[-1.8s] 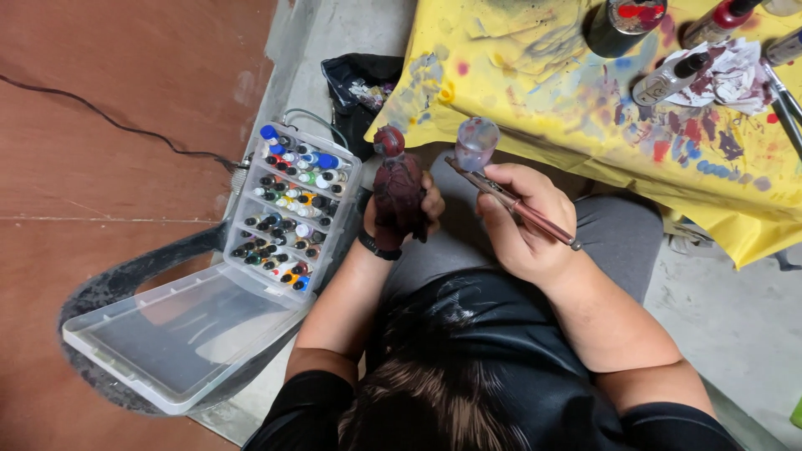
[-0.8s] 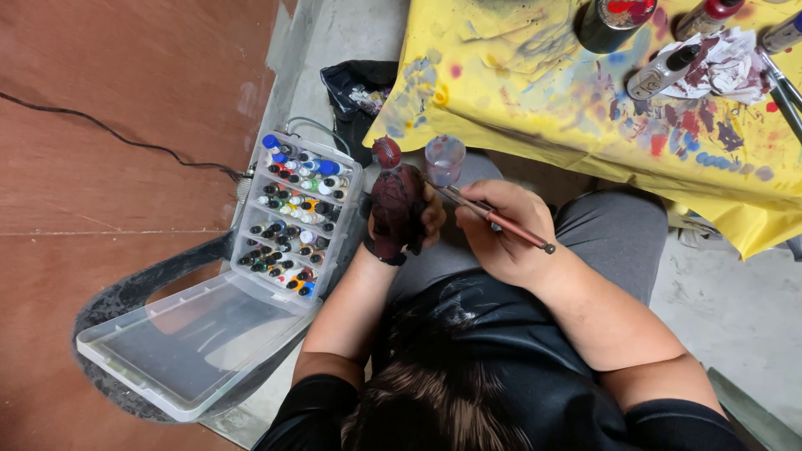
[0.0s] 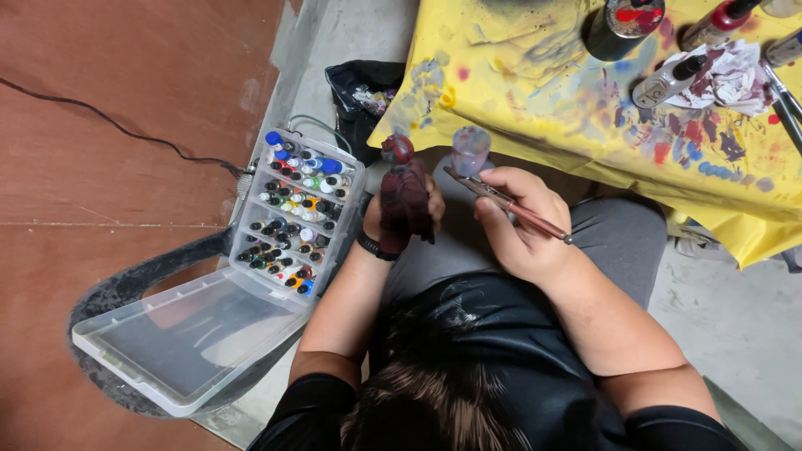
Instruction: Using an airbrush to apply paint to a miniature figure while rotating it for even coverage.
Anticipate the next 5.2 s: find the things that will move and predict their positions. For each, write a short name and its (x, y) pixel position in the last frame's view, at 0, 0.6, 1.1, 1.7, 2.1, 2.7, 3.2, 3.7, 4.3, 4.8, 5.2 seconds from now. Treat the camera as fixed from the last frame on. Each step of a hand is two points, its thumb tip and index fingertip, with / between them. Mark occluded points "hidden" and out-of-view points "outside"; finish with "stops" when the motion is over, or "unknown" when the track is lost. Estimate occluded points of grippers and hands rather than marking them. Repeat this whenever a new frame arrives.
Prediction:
dark red miniature figure: (403, 194) (403, 189) (413, 191) (404, 176) (404, 175) (404, 175) (402, 174) (389, 158) (392, 157) stops
red and chrome airbrush with clear paint cup: (500, 198) (491, 205) (484, 211) (526, 193) (507, 202) (498, 215) (509, 196) (510, 197) (509, 197) stops
left hand: (404, 184)/(440, 169) (403, 175)/(427, 160) (406, 181)/(425, 167) (373, 167)/(386, 153) (374, 164)/(388, 153) (373, 164)/(386, 152) (372, 165)/(385, 154) (366, 159)/(372, 144) (369, 159)/(375, 142) (372, 162)/(377, 143) (375, 162)/(378, 144)
right hand: (485, 195)/(488, 177) (477, 201)/(481, 185) (468, 209)/(473, 192) (510, 191)/(514, 169) (495, 201)/(497, 184) (482, 212)/(487, 195) (498, 193)/(501, 177) (497, 195)/(501, 177) (495, 195)/(501, 179) stops

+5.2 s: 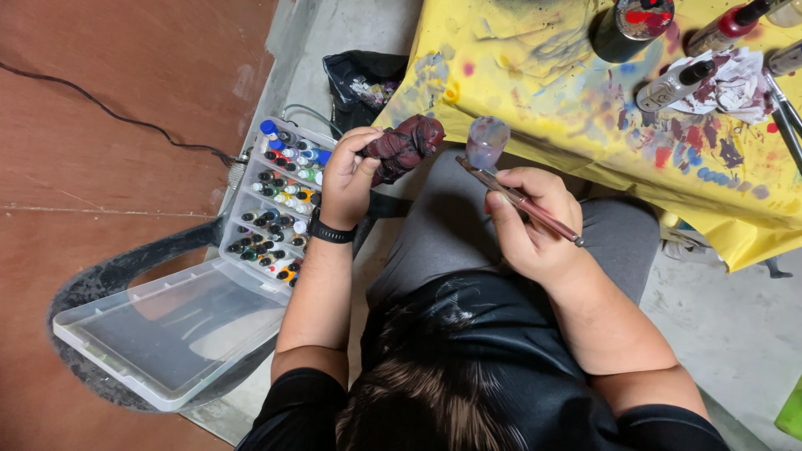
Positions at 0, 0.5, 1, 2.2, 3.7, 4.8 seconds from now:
dark red miniature figure: (400, 148) (401, 144) (401, 141) (401, 135) (395, 126) (391, 123)
red and chrome airbrush with clear paint cup: (510, 194) (516, 191) (520, 192) (515, 190) (523, 185) (527, 184)
right hand: (497, 192)/(505, 176) (503, 186)/(507, 165) (506, 189)/(512, 172) (501, 187)/(508, 169) (511, 178)/(519, 165) (513, 179)/(522, 165)

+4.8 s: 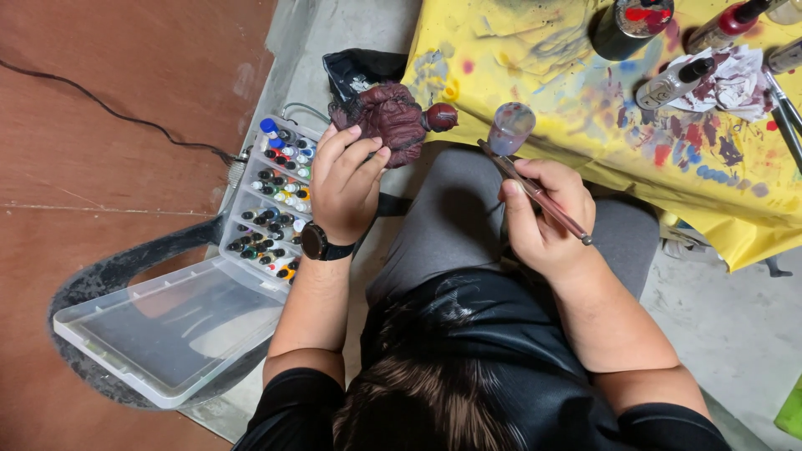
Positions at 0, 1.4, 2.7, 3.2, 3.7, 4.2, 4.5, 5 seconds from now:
dark red miniature figure: (391, 123) (380, 129) (386, 133) (378, 121) (402, 153) (409, 159) (409, 160) (412, 169)
left hand: (388, 162)/(389, 148) (375, 157)/(377, 157) (384, 158)/(387, 162) (374, 151)/(358, 147) (380, 160)/(374, 144) (383, 159)/(382, 145) (382, 159)/(383, 143) (395, 157)/(403, 146)

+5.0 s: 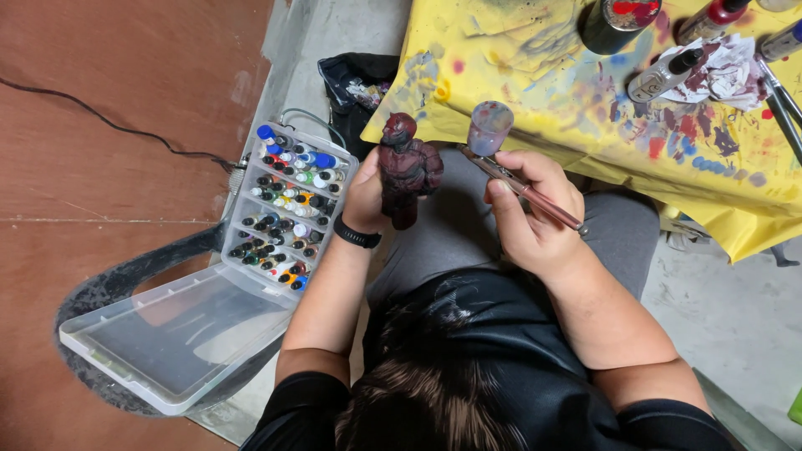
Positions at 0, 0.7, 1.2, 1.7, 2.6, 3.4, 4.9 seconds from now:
dark red miniature figure: (407, 169) (420, 174) (422, 176) (420, 175) (411, 175) (416, 181) (407, 193)
red and chrome airbrush with clear paint cup: (514, 184) (508, 182) (498, 189) (509, 183) (506, 182) (502, 180) (499, 191)
left hand: (390, 157)/(397, 146) (413, 168)/(416, 152) (414, 168)/(419, 154) (411, 169)/(416, 156) (409, 170)/(428, 171) (400, 184)/(444, 183) (400, 184)/(438, 190)
right hand: (497, 178)/(504, 158) (493, 179)/(500, 162) (483, 186)/(491, 168) (495, 180)/(502, 164) (491, 179)/(496, 160) (486, 178)/(493, 162) (485, 186)/(491, 167)

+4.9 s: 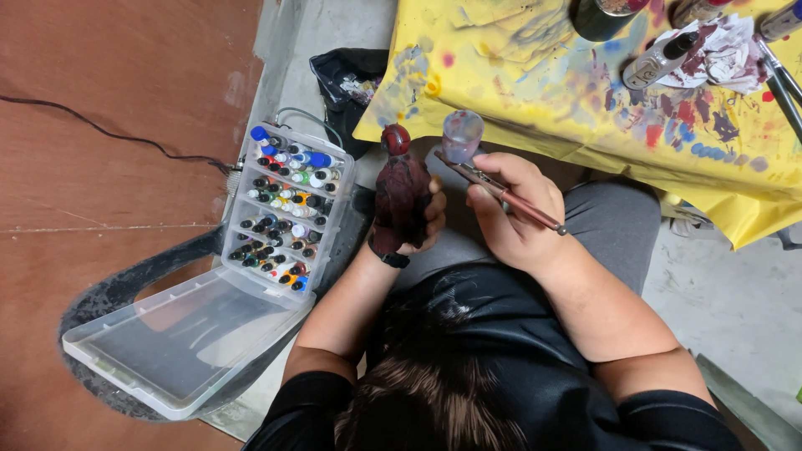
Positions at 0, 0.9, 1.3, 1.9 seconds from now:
dark red miniature figure: (401, 190) (376, 130) (377, 126) (383, 123)
red and chrome airbrush with clear paint cup: (491, 187) (539, 175) (537, 177) (531, 153)
left hand: (393, 181)/(433, 186) (367, 165)/(362, 146) (372, 162)/(373, 154) (377, 156)/(376, 145)
right hand: (477, 181)/(482, 162) (523, 171)/(530, 147) (522, 173)/(528, 150) (516, 154)/(526, 131)

